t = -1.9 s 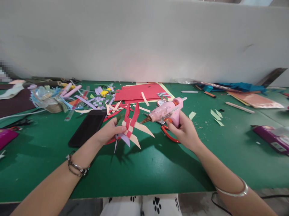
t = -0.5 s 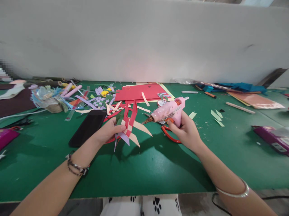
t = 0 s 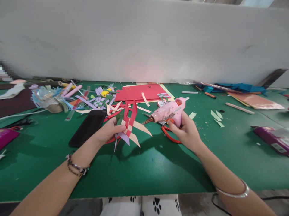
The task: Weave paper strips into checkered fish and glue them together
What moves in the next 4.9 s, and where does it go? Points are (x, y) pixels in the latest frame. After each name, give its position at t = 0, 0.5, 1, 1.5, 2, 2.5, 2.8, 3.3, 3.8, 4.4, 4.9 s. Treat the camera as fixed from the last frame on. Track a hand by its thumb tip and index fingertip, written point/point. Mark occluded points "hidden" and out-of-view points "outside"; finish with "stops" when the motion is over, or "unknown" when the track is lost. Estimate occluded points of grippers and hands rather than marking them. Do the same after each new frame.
pink hot glue gun: (170, 111) (174, 110) (186, 101) (227, 109) (227, 117) (230, 122) stops
chain of red, cream and purple woven paper fish: (125, 128) (125, 128) (125, 128) (121, 135) (121, 138) (120, 141) (118, 144) (115, 143) (120, 147) (121, 155) (120, 158)
purple and green woven paper fish: (163, 96) (163, 96) (163, 96) (163, 96) (163, 96) (163, 96) (163, 95) (162, 95) (160, 106) (150, 144) (146, 143)
left hand: (129, 130)/(126, 125) (129, 130)/(125, 126) (129, 129)/(124, 127) (127, 135)/(120, 135) unknown
right hand: (169, 122)/(172, 122) (167, 122)/(174, 119) (179, 116)/(186, 114) (219, 118)/(224, 123) (223, 118)/(231, 130) (188, 105)/(188, 103) (162, 99)/(163, 98) (162, 98)/(166, 96) unknown

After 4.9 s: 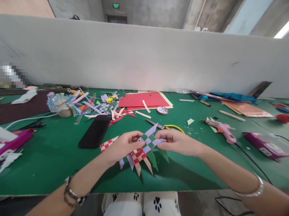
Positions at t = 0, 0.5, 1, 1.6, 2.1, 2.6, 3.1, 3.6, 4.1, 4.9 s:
chain of red, cream and purple woven paper fish: (127, 155) (128, 154) (129, 153) (130, 155) (127, 153) (124, 149) stops
purple and green woven paper fish: (149, 141) (152, 140) (154, 140) (157, 144) (166, 156) (154, 158) (154, 158) (153, 158) (152, 160) (152, 160)
left hand: (149, 143)/(149, 142) (149, 139)/(149, 140) (152, 139)/(150, 137) (155, 143)/(153, 138) (138, 151)/(141, 151) (135, 164)/(143, 160) (135, 164)/(143, 160) (134, 162)/(143, 161) (135, 165)/(145, 161) (135, 167)/(147, 165)
right hand: (156, 146)/(158, 147) (159, 142)/(158, 147) (159, 146)/(158, 143) (162, 145)/(164, 149) (171, 152)/(176, 160) (161, 155)/(163, 163) (159, 156)/(163, 161) (159, 156)/(162, 153) (158, 170)/(151, 161) (158, 170)/(151, 162)

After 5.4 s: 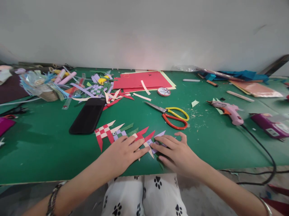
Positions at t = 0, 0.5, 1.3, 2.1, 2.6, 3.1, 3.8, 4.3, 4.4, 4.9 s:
chain of red, cream and purple woven paper fish: (121, 136) (121, 136) (121, 136) (120, 135) (121, 137) (126, 128) (138, 127) stops
purple and green woven paper fish: (153, 146) (153, 146) (153, 146) (153, 146) (157, 142) (154, 148) (149, 155) (151, 154) (150, 153) (143, 149)
left hand: (134, 152)/(148, 148) (134, 152)/(147, 147) (134, 153)/(147, 147) (135, 148)/(146, 145) (100, 131)/(96, 125) (114, 131)/(110, 127) (134, 133)/(125, 115) (139, 139)/(130, 121) (139, 140)/(130, 121) (140, 136)/(138, 142)
right hand: (160, 154)/(151, 148) (160, 153)/(151, 142) (158, 146)/(148, 140) (158, 143)/(149, 140) (159, 144)/(152, 127) (154, 145)/(151, 140) (148, 148)/(151, 150) (144, 150)/(149, 153) (143, 149)/(150, 151) (141, 144)/(145, 142)

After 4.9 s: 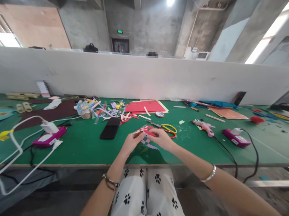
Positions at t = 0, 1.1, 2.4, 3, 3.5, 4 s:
chain of red, cream and purple woven paper fish: (144, 130) (145, 129) (145, 118) (146, 120) (148, 119) (152, 113)
purple and green woven paper fish: (147, 141) (149, 145) (145, 142) (147, 141) (147, 142) (149, 134)
left hand: (146, 134)/(144, 139) (151, 135)/(148, 140) (141, 116)/(140, 117) (147, 117)/(145, 118) (148, 117)/(147, 119) (151, 128)/(149, 131)
right hand: (146, 136)/(148, 138) (149, 136)/(152, 140) (146, 121)/(144, 120) (152, 114)/(149, 115) (150, 113)/(149, 116) (153, 108)/(158, 113)

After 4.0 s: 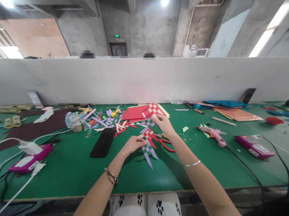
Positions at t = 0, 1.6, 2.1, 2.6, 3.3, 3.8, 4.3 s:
purple and green woven paper fish: (148, 149) (147, 143) (148, 137) stops
small pale string tassel: hidden hidden hidden hidden hidden (76, 115) (93, 108)
left hand: (149, 142)/(147, 145) (137, 135)/(138, 137) unknown
right hand: (150, 117)/(156, 123) (149, 117)/(152, 121) (145, 117)/(145, 116) (146, 116)/(146, 114) (158, 134)/(158, 135) (155, 136)/(156, 136) (150, 131)/(148, 130)

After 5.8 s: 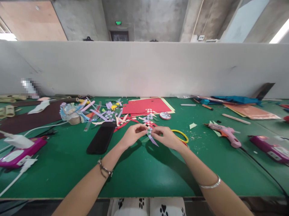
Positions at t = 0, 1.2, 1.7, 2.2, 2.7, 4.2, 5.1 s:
chain of red, cream and purple woven paper fish: (149, 118) (149, 118) (150, 122) (150, 123) (137, 123) (133, 130) (123, 147)
purple and green woven paper fish: (150, 133) (150, 133) (149, 141) (150, 139) (155, 120) (144, 119) (151, 152)
small pale string tassel: (149, 129) (159, 127) (160, 127) (164, 124) (171, 116) (155, 122) (164, 142)
left hand: (149, 132)/(148, 131) (150, 155)/(152, 145) (143, 146)/(148, 149) (152, 143)/(151, 147) (156, 121)/(154, 123) (138, 127)/(145, 115) (144, 153)/(149, 147)
right hand: (152, 135)/(152, 138) (162, 125)/(157, 126) (162, 126)/(157, 127) (163, 124)/(162, 123) (174, 116)/(169, 117) (154, 123)/(152, 127) (168, 140)/(161, 140)

